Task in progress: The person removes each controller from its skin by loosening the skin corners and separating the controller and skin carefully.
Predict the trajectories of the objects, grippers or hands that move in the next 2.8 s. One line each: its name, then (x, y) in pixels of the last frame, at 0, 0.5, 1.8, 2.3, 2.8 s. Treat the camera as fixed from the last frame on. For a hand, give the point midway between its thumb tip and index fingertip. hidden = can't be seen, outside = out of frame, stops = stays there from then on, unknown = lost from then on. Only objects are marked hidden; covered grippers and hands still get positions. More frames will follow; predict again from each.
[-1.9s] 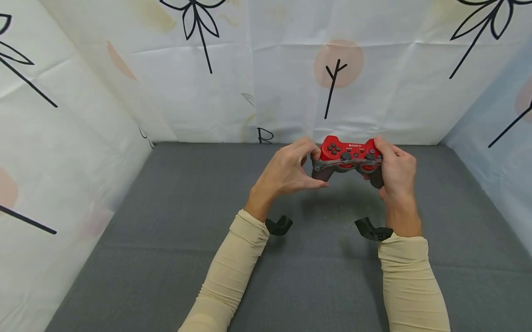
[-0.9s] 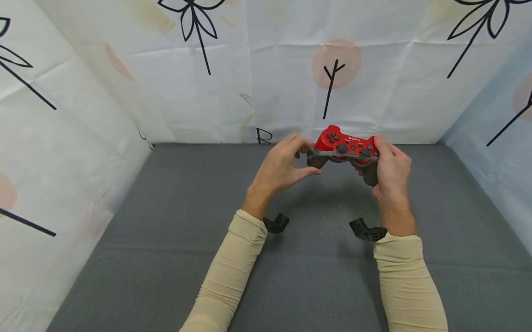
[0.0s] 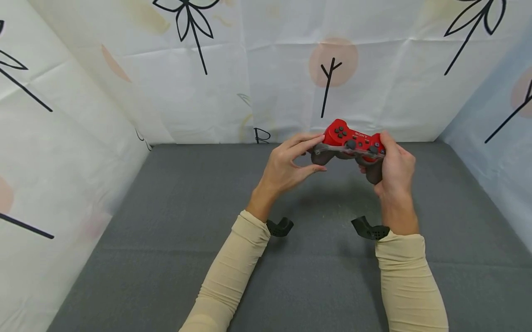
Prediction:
red game controller: (355, 143) (348, 146) (331, 147) (311, 141) (309, 155)
gray silicone controller skin: (347, 154) (342, 158) (328, 155) (309, 145) (307, 160)
left hand: (325, 154) (318, 162) (302, 162) (281, 155) (283, 166)
right hand: (377, 138) (370, 140) (351, 140) (337, 149) (332, 166)

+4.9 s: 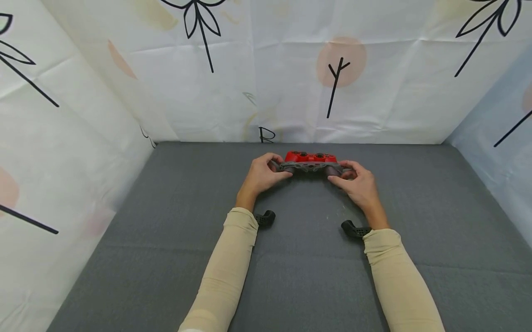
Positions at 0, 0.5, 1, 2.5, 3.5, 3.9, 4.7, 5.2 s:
right hand: (334, 171) (332, 177) (334, 180) (334, 177) (329, 179) stops

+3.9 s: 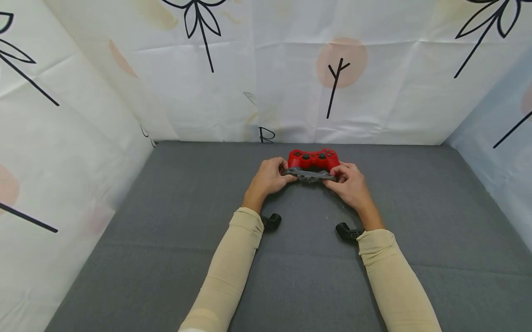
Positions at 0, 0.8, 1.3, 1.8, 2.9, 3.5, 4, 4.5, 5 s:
gray silicone controller skin: (311, 176) (312, 176) (312, 176) (311, 176) (318, 162) (316, 153) (320, 162) (314, 163) (320, 164)
left hand: (290, 175) (289, 173) (288, 173) (288, 174) (300, 152) (294, 134) (293, 141) (295, 146) (302, 142)
right hand: (327, 180) (326, 181) (325, 181) (325, 182) (334, 160) (343, 152) (348, 158) (343, 158) (342, 151)

